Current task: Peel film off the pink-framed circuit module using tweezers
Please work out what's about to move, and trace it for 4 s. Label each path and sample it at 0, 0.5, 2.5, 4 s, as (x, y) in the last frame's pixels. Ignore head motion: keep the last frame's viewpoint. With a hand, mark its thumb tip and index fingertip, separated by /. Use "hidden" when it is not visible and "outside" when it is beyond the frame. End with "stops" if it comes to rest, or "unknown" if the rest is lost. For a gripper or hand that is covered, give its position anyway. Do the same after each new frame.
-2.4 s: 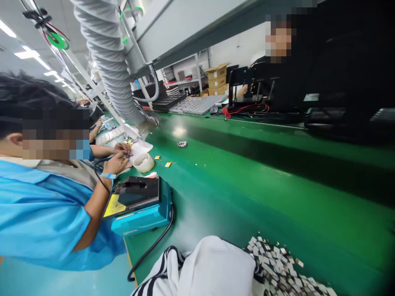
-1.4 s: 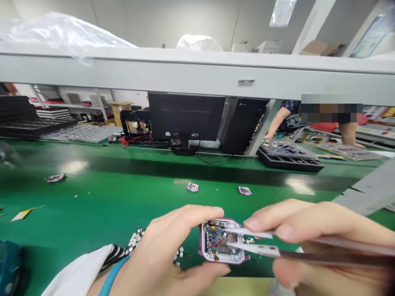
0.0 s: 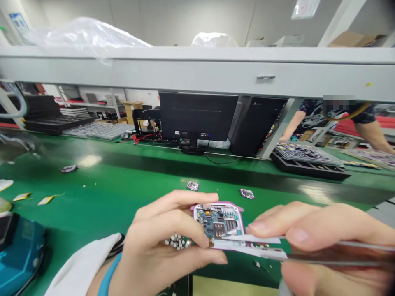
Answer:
pink-framed circuit module: (218, 224) (223, 237) (220, 251) (165, 167)
left hand: (225, 261)/(212, 256) (225, 279)/(222, 271) outside/(216, 244) (166, 178)/(159, 176)

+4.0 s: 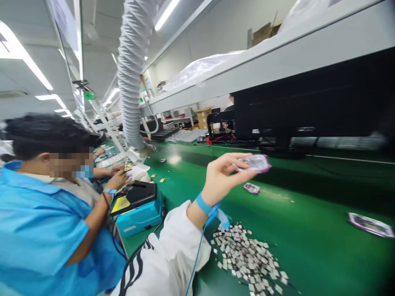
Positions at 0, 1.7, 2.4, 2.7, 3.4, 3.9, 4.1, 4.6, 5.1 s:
pink-framed circuit module: (256, 164) (224, 175) stops
pink-framed circuit module: (252, 188) (280, 192) (337, 282) (330, 280) (334, 284) (333, 290) (334, 288) (336, 294) (335, 290)
left hand: (256, 175)/(245, 172) (272, 207)/(274, 173) outside outside/(319, 294) outside outside outside outside outside

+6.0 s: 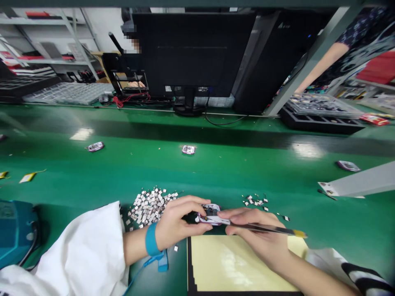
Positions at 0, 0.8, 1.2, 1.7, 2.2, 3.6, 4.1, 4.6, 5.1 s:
white-tipped metal tweezers: (254, 227) (252, 231) (249, 225) (251, 229) (253, 229) (253, 230) (254, 230) (257, 236) (259, 239)
right hand: (226, 236)/(233, 228) (228, 235)/(236, 230) (225, 232)/(234, 227) (227, 233)/(234, 226) (226, 235)/(234, 227) (228, 235)/(235, 229) (229, 236)/(237, 231) (229, 243)/(238, 237) (230, 242)/(238, 236)

